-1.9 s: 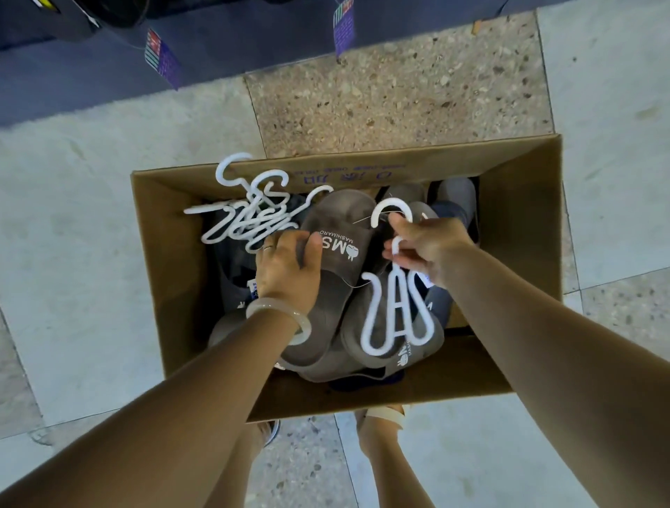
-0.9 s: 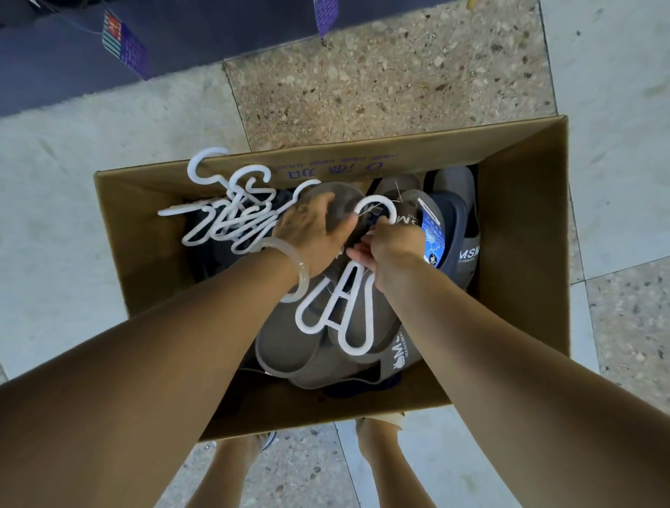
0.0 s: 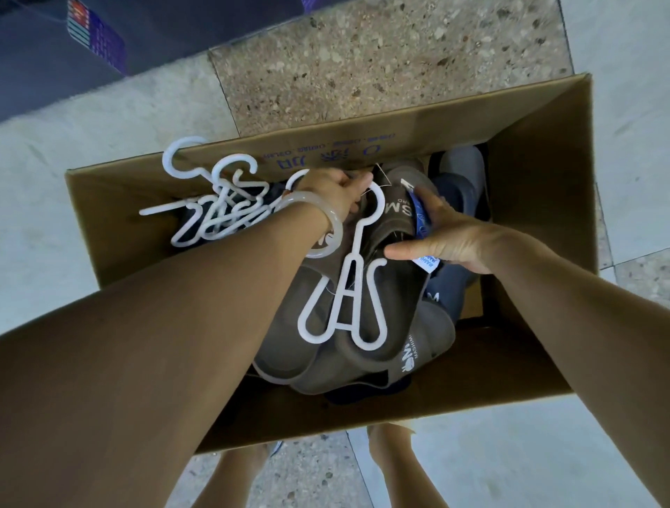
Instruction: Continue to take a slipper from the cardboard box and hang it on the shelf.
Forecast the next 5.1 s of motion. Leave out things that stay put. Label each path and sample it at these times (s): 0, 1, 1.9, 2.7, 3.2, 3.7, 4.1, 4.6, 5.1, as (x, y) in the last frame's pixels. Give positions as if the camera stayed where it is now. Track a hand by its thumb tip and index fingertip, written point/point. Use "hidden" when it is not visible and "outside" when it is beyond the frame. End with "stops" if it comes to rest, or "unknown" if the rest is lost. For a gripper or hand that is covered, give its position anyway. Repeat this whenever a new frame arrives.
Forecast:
pair of brown MSM slippers: (345, 285) (324, 286) (325, 273) hidden hidden hidden hidden hidden hidden
white plastic slipper hanger: (349, 274) (317, 242) (337, 226) hidden hidden hidden hidden hidden hidden
left hand: (370, 170)/(361, 194) (329, 126)/(329, 156) (350, 227)/(334, 196) unknown
right hand: (373, 258)/(398, 188) (331, 155)/(331, 165) (369, 102)/(377, 131) unknown

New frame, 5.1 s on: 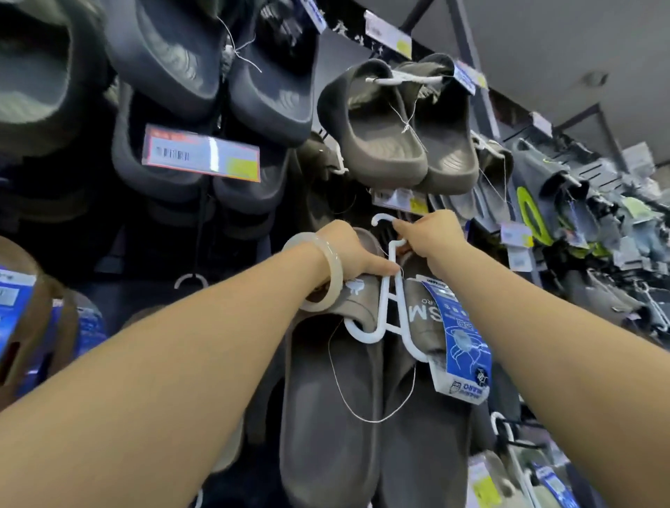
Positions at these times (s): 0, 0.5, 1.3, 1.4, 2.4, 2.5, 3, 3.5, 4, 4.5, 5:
pair of brown MSM slippers: (379, 372) (390, 358) (374, 374) (370, 371) (372, 367) (373, 368) (403, 363) hidden hidden hidden hidden
white plastic slipper hanger: (390, 293) (393, 283) (367, 302) (361, 302) (372, 312) (372, 311) (403, 323) hidden hidden hidden hidden
left hand: (400, 265)/(353, 263) (398, 258)/(361, 259) (387, 311)/(352, 295) (376, 336)/(343, 288) (380, 367)/(357, 294) (379, 375)/(356, 300) (479, 475)/(426, 362) unknown
right hand: (392, 219)/(405, 237) (392, 215)/(405, 228) (392, 348)/(376, 290) (389, 348)/(373, 291) (381, 384)/(383, 300) (382, 389)/(384, 303) (471, 469)/(447, 346) outside unknown

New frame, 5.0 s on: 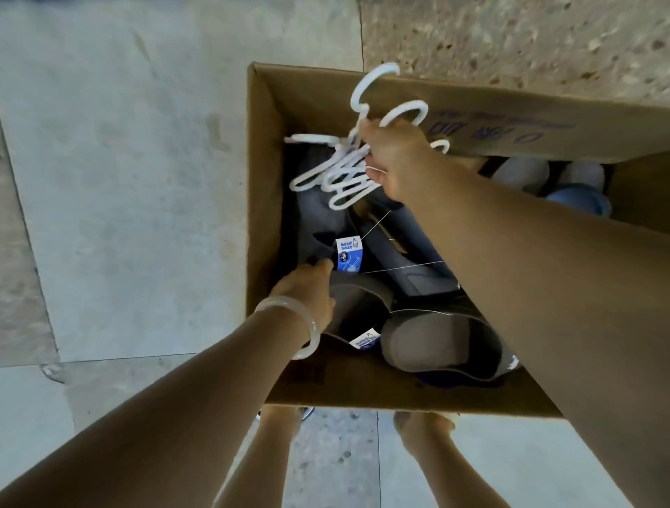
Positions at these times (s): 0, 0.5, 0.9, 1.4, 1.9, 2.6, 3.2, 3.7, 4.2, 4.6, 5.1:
pair of brown MSM slippers: (398, 327) (413, 321) (414, 290) (421, 249) (533, 243) (426, 255) (430, 248) (393, 301) (515, 200) (503, 224) (506, 167)
white plastic slipper hanger: (361, 157) (512, 199) (552, 333) (503, 356) outside (458, 281) (486, 314) (499, 346) outside (628, 231) outside
left hand: (335, 294)/(329, 260) (323, 265)/(314, 234) (294, 273)/(292, 252) (335, 232)/(318, 207) (395, 284)/(389, 260) (340, 282)/(334, 265) (438, 190)/(425, 211) (405, 245)/(355, 257) (430, 180)/(397, 192) (424, 261)/(413, 273) (382, 168)/(397, 172)
right hand: (361, 122)/(361, 135) (604, 161)/(571, 184) (570, 281)/(565, 292) (498, 324)/(514, 332) outside (416, 243)/(454, 193) (474, 246)/(501, 242) (480, 280)/(487, 286) outside outside (664, 125)/outside

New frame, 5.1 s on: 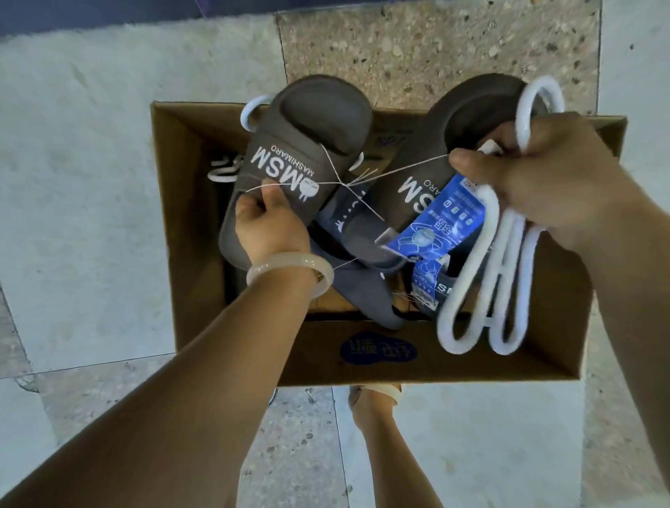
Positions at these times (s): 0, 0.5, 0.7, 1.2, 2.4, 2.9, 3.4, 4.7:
pair of brown MSM slippers: (372, 178) (352, 242) (349, 241) (350, 242) (347, 246) (340, 242) (342, 238) hidden
white plastic slipper hanger: (505, 236) (392, 260) (382, 268) (336, 276) (347, 273) (347, 248) (347, 241) hidden
left hand: (268, 186)/(277, 189) (310, 256)/(325, 253) (309, 259)/(323, 270) (319, 277)/(316, 275) (309, 282)/(309, 289) (323, 237)/(306, 251) (320, 203)/(265, 182) unknown
right hand: (448, 146)/(462, 172) (380, 212)/(394, 204) (394, 230)/(393, 228) (333, 247)/(340, 255) (366, 275)/(383, 211) (345, 197)/(375, 184) (362, 162)/(370, 169) unknown

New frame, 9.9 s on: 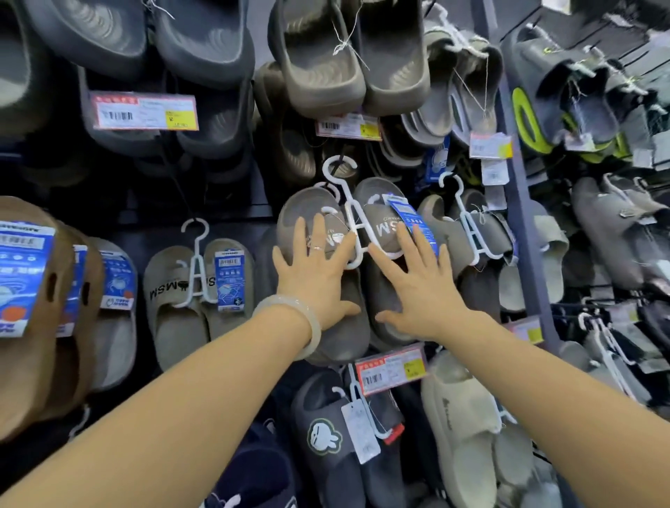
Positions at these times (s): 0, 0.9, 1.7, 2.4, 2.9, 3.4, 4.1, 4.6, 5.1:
left hand: (362, 302)/(353, 227) outside unknown
right hand: (375, 311)/(371, 240) outside unknown

